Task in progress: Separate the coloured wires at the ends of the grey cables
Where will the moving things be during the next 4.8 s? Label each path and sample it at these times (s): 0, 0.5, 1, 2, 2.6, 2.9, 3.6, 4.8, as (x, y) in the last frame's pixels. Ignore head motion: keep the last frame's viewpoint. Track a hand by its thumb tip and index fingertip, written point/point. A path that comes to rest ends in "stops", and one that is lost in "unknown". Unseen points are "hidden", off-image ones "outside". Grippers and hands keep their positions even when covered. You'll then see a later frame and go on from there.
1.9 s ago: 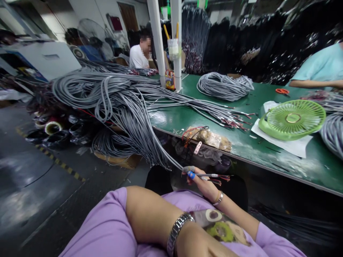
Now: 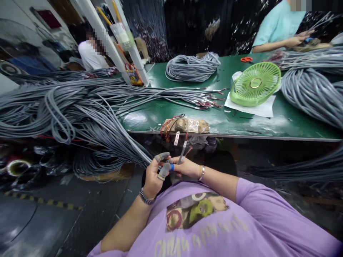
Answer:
grey cables with coloured wire ends: (177, 163) (173, 164) (183, 167) (179, 175) (181, 168) (174, 166) (161, 164) (154, 175)
single grey cable: hidden hidden (142, 108) (163, 198) hidden hidden hidden hidden
left hand: (168, 165)/(167, 156) (180, 174)/(186, 160) (153, 110)/(151, 106) (160, 192)/(158, 187) (180, 174)/(185, 165) (182, 170)/(184, 160) (167, 164)/(169, 172) (162, 173)/(168, 179)

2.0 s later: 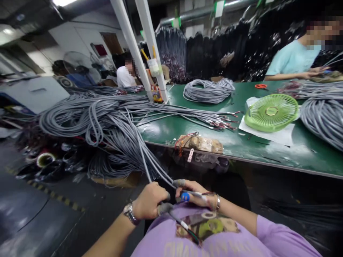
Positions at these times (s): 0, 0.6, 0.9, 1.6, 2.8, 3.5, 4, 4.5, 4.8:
grey cables with coloured wire ends: (190, 194) (192, 186) (185, 183) (172, 178) (165, 189) (185, 180) (186, 183) (182, 187) (159, 200)
left hand: (170, 208)/(167, 203) (192, 193)/(198, 183) (193, 189)/(196, 178) (179, 179)/(179, 188) (173, 189)/(178, 196) (194, 188)/(192, 174) (189, 192)/(191, 183) unknown
right hand: (182, 198)/(174, 186) (185, 190)/(182, 185) unknown

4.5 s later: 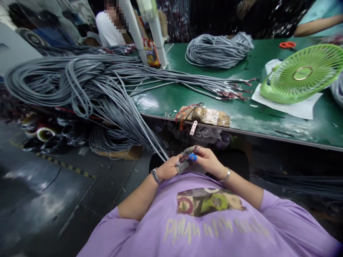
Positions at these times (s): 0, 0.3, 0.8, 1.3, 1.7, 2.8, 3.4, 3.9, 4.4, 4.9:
grey cables with coloured wire ends: (182, 160) (159, 171) (174, 153) (181, 152) (179, 153) (176, 154) (174, 153) (176, 153) (176, 153) (181, 144)
right hand: (190, 157)/(186, 155) (204, 149)/(199, 146) (185, 148)/(184, 147) (186, 147)/(188, 146) (187, 146)/(189, 146) (185, 147)/(187, 148) (187, 146)/(189, 148) (185, 145)/(186, 146) (196, 135)/(194, 140) (198, 124)/(193, 132)

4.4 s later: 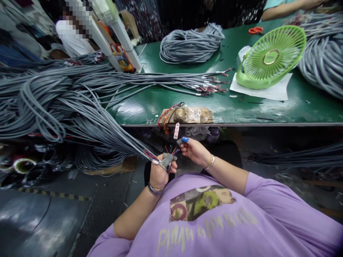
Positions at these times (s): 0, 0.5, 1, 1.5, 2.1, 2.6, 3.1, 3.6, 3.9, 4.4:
grey cables with coloured wire ends: (163, 161) (167, 151) (169, 150) (167, 156) stops
left hand: (172, 155)/(175, 159) (176, 147)/(178, 153) (178, 146)/(179, 153) (177, 150)/(179, 155) (177, 146)/(179, 152) (178, 148)/(179, 154) (176, 146)/(178, 149) (177, 146)/(179, 150) (177, 146)/(179, 152) (174, 146)/(177, 150)
right hand: (181, 137)/(181, 142) (180, 126)/(179, 135) (179, 119)/(172, 129) (178, 124)/(171, 132) (180, 120)/(173, 130) (184, 120)/(173, 131) (181, 125)/(178, 134) (180, 120)/(173, 130) (183, 120)/(173, 130) (178, 125)/(174, 132)

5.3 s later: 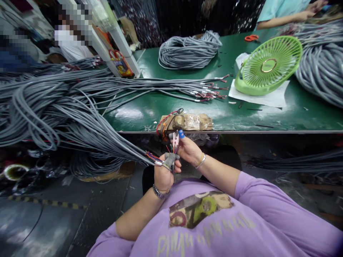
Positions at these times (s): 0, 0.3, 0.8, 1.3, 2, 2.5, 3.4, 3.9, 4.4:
left hand: (174, 154)/(178, 158) (175, 155)/(178, 159) (175, 154)/(178, 158) (173, 156)/(177, 159) (174, 154)/(177, 157) (173, 158)/(176, 162) (176, 159)/(178, 165) (178, 162)/(180, 166) (172, 157)/(174, 162)
right hand: (178, 128)/(173, 137) (179, 128)/(172, 137) (180, 128)/(173, 137) (178, 131)/(172, 138) (178, 128)/(173, 136) (183, 131)/(173, 142) (176, 157)/(177, 157) (172, 159)/(176, 158) (172, 154)/(177, 155)

